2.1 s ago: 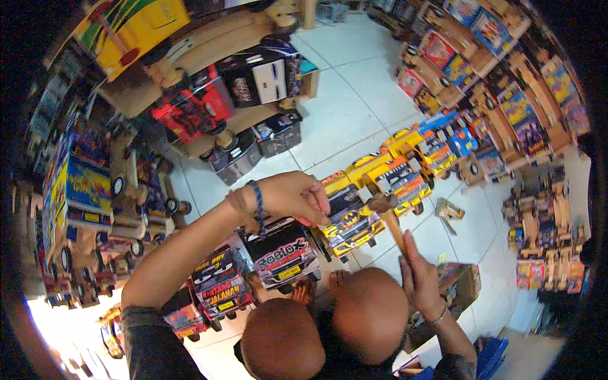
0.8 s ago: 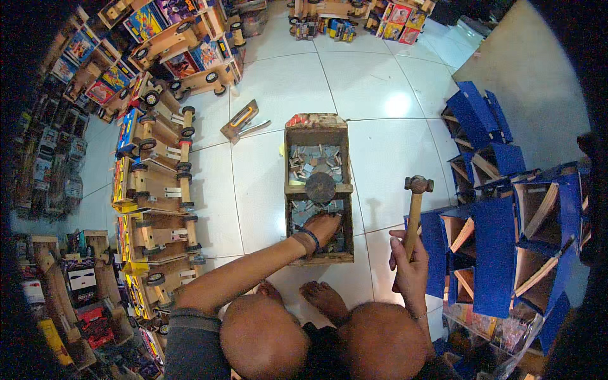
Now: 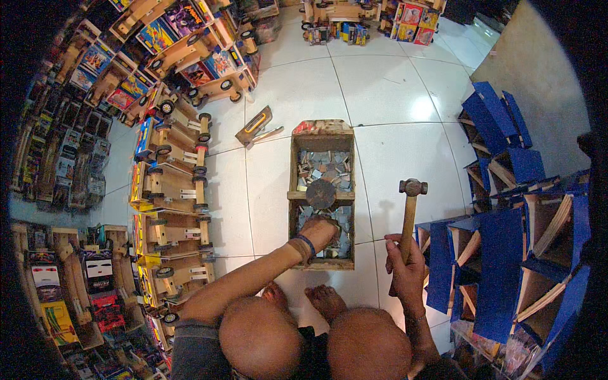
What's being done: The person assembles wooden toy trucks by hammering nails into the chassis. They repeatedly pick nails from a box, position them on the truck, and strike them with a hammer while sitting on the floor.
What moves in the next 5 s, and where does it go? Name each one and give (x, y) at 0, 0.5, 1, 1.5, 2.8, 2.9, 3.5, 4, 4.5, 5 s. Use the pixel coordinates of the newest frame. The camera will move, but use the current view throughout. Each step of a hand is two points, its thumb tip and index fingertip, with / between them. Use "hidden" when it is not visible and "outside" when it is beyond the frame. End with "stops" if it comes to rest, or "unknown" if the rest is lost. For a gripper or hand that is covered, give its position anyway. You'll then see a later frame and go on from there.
wooden-handled hammer: (407, 231) (364, 219) (200, 195) (100, 261) (109, 291) (115, 290) (169, 282) (182, 284) (167, 303) (163, 295)
small square metallic piece: hidden (334, 236) (185, 241) (114, 292) (120, 309) (125, 309) (153, 302) (151, 302) (153, 301) (155, 299)
left hand: (328, 237)/(331, 235) (321, 252)/(327, 248) (183, 268)/(171, 264) (123, 299)/(110, 299) (119, 316)/(116, 301) (123, 315)/(123, 302) (154, 308)/(154, 298) stops
right hand: (388, 244)/(388, 238) (351, 243)/(349, 234) (190, 243)/(198, 238) (103, 285)/(114, 280) (119, 309)/(128, 307) (124, 306)/(132, 304) (178, 302)/(184, 295) (189, 305)/(193, 289) (184, 313)/(159, 299) (187, 309)/(158, 301)

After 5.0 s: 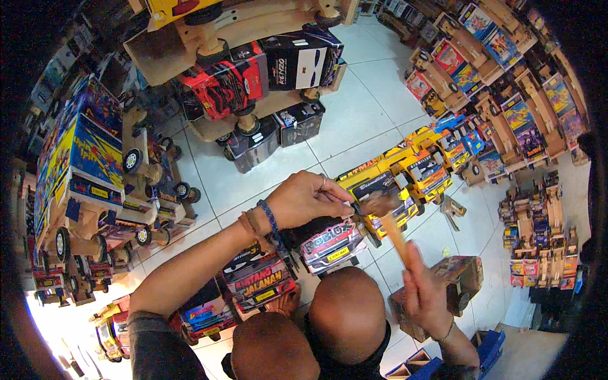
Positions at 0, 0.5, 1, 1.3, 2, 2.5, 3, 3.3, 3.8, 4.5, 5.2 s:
wooden-handled hammer: (399, 242) (381, 252) (400, 249) (402, 227) (367, 217) (440, 248) (427, 318) (417, 317) (401, 335) (392, 332) (400, 339)
left hand: (343, 211)/(347, 201) (346, 212)/(350, 205) (346, 212)/(348, 204) (348, 212)/(348, 206) (347, 210)/(344, 204) (339, 190)/(335, 189) (468, 262)/(460, 254) (454, 298)/(452, 293) (444, 299)/(444, 294) (441, 278)/(439, 277) (443, 293)/(440, 290)
right hand: (399, 278)/(399, 243) (399, 284)/(394, 252) (406, 280)/(399, 249) (379, 261)/(392, 239) (354, 252)/(365, 243) (424, 279)/(435, 265) (417, 328)/(422, 323) (408, 330)/(411, 326) (394, 344)/(399, 337) (384, 348)/(395, 335) (391, 347)/(399, 336)

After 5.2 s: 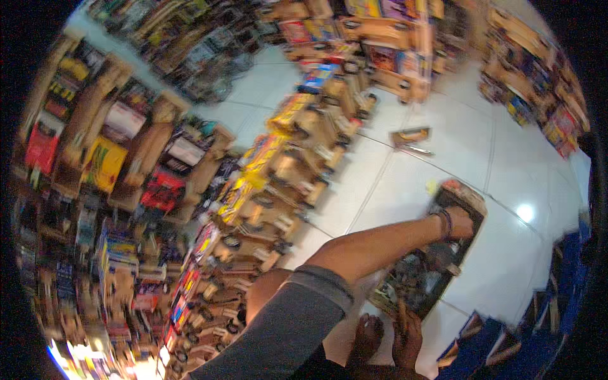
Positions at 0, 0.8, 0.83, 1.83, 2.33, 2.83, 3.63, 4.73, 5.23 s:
wooden-handled hammer: (403, 313) (429, 232) (423, 228) (481, 208) (468, 251) (468, 252) (405, 235) (201, 203) (301, 194)
small square metallic piece: hidden (380, 232) (372, 231) (455, 220) hidden hidden (349, 248) (192, 217) (263, 238)
thin metal nail: hidden hidden hidden hidden hidden hidden (366, 236) (198, 224) hidden
left hand: (459, 232)/(457, 231) (375, 252)/(381, 218) (365, 252)/(369, 215) (386, 288)/(394, 282) (410, 292)/(412, 291) (408, 301)/(418, 287) (340, 269)/(346, 234) (189, 233)/(194, 208) (258, 240)/(270, 225)
right hand: (395, 327)/(398, 311) (398, 264)/(398, 243) (389, 260)/(388, 238) (459, 227)/(462, 217) (457, 262)/(460, 254) (457, 261)/(462, 252) (359, 260)/(366, 252) (191, 238)/(207, 233) (290, 234)/(294, 216)

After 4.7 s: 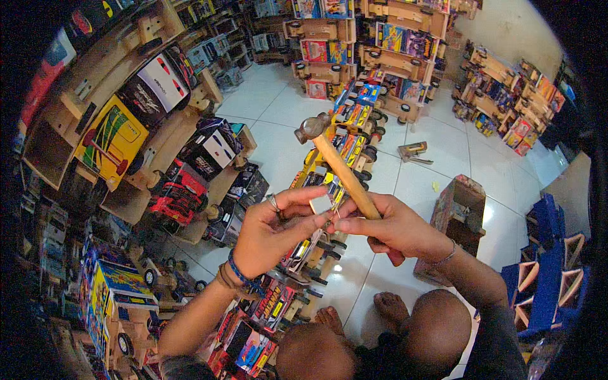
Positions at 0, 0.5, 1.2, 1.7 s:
wooden-handled hammer: (350, 183) (418, 178) (486, 225) (487, 228)
small square metallic piece: (321, 204) (391, 220) (434, 255) (448, 268)
left hand: (319, 225)/(321, 194) (391, 220)/(391, 208) (442, 262)/(442, 264) (445, 271)/(448, 265)
right hand: (340, 225)/(341, 222) (419, 208)/(409, 197) (484, 237)/(485, 230) (484, 238)/(482, 232)

